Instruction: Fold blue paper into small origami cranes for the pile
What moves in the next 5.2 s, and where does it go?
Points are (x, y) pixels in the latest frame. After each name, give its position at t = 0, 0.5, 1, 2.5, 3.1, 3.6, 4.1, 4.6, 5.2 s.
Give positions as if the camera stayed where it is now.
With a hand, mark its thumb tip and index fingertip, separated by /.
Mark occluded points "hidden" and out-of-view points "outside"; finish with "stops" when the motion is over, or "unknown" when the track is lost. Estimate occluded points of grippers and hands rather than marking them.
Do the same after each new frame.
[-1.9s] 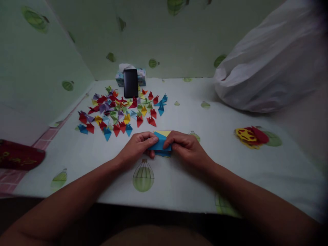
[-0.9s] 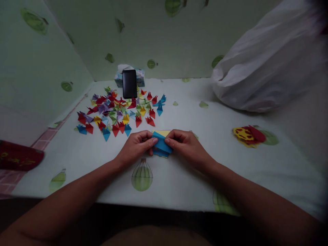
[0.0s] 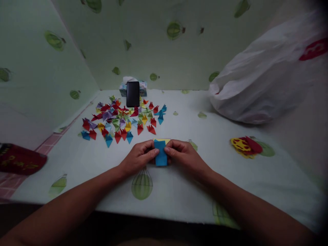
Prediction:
blue origami paper square: (160, 152) (158, 155) (159, 151) (148, 132) (151, 138) (164, 149) (158, 154) (160, 154) (161, 153)
spare blue paper sheets: (161, 156) (160, 158) (161, 156) (160, 147) (162, 148) (161, 145) stops
left hand: (162, 150)/(158, 155) (162, 153)/(161, 157) (162, 152)/(157, 155) (147, 133)/(144, 136) (151, 137)/(148, 141) (164, 153)/(155, 156) (162, 151)/(156, 154) stops
right hand: (163, 148)/(169, 157) (161, 153)/(167, 156) (162, 151)/(168, 154) (162, 157)/(158, 133) (163, 156)/(159, 132) (168, 141)/(171, 146) (159, 157)/(168, 162) (165, 150)/(168, 155) (165, 150)/(165, 150)

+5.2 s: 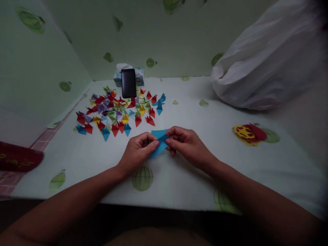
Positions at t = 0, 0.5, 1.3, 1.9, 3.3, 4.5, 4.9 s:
blue origami paper square: (160, 145) (158, 150) (156, 151) (158, 144) (158, 147) (162, 145) (160, 149)
right hand: (164, 141)/(165, 141) (166, 143)/(163, 142) (168, 145)/(162, 148) (170, 136)/(169, 136) (162, 145)/(165, 150) (163, 143)/(165, 144) (169, 146)/(163, 149)

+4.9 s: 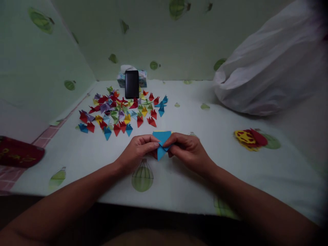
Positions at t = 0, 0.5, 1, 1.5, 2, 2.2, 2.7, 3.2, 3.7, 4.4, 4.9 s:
blue origami paper square: (161, 150) (161, 151) (160, 145) (160, 149) (161, 150) (161, 151) (162, 153) (161, 145) (161, 148) (162, 147) (162, 144)
left hand: (162, 144)/(162, 147) (162, 142)/(160, 148) (157, 137)/(154, 146) (161, 141)/(156, 149) (165, 144)/(161, 150) (165, 144)/(160, 151) (165, 145)/(159, 154) (160, 138)/(155, 147) (166, 143)/(159, 150) (163, 143)/(159, 147) (161, 138)/(156, 145)
right hand: (171, 148)/(165, 150) (170, 148)/(164, 150) (171, 136)/(171, 136) (163, 142)/(172, 149) (163, 142)/(175, 151) (162, 144)/(171, 153) (161, 143)/(173, 155) (165, 135)/(168, 148) (164, 139)/(170, 149) (164, 142)/(167, 147) (162, 143)/(168, 149)

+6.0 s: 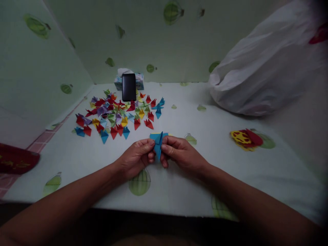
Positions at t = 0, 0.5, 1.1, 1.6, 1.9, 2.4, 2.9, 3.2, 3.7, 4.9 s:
blue origami paper square: (159, 147) (160, 149) (159, 147) (160, 149) (163, 151) (162, 147) (159, 152) (163, 151) (162, 153) (161, 151)
left hand: (159, 141)/(156, 151) (158, 143)/(156, 148) (160, 152)/(159, 142) (156, 149)/(158, 152) (155, 149)/(158, 154) (155, 145)/(158, 141) (159, 144)/(158, 145) (161, 145)/(159, 148) (162, 148)/(157, 152) (159, 145)/(156, 147)
right hand: (159, 145)/(163, 153) (160, 151)/(164, 153) (163, 152)/(171, 157) (165, 151)/(168, 154) (169, 151)/(167, 150) (170, 148)/(165, 151) (166, 151)/(159, 157) (165, 150)/(159, 152) (162, 152)/(159, 157) (166, 148)/(161, 139)

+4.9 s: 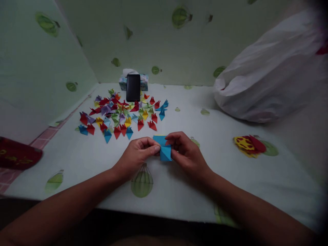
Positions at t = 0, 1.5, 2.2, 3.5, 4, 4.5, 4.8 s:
blue origami paper square: (166, 153) (162, 140) (162, 144) (162, 146) stops
left hand: (164, 148)/(160, 149) (161, 144)/(155, 145) (164, 147)/(164, 145) (162, 148)/(162, 146) (163, 150)/(163, 148) (165, 151)/(163, 149) (164, 151)/(161, 151)
right hand: (170, 151)/(166, 142) (165, 145)/(167, 141) (165, 148)/(168, 153) (168, 145)/(170, 143) (169, 146)/(170, 147) (168, 147)/(169, 151) (167, 148)/(169, 150)

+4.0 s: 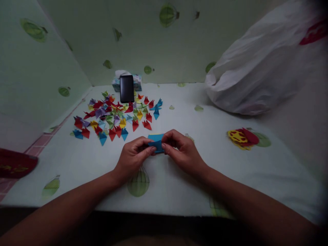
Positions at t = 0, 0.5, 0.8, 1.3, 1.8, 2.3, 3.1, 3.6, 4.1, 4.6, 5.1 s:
left hand: (157, 148)/(157, 146) (158, 150)/(156, 148) (158, 150)/(155, 150) (158, 150)/(154, 151) (155, 145)/(153, 151) (162, 150)/(154, 158) (157, 146)/(150, 154) (155, 145)/(150, 151) (155, 144)/(151, 151) (155, 145)/(149, 138) (155, 145)/(150, 142)
right hand: (162, 144)/(163, 145) (161, 146)/(162, 149) (160, 146)/(162, 149) (158, 146)/(160, 147) (159, 146)/(165, 152) (159, 146)/(165, 152) (156, 145)/(164, 153) (156, 148)/(164, 152) (158, 142)/(162, 152) (160, 141)/(163, 143) (156, 146)/(161, 148)

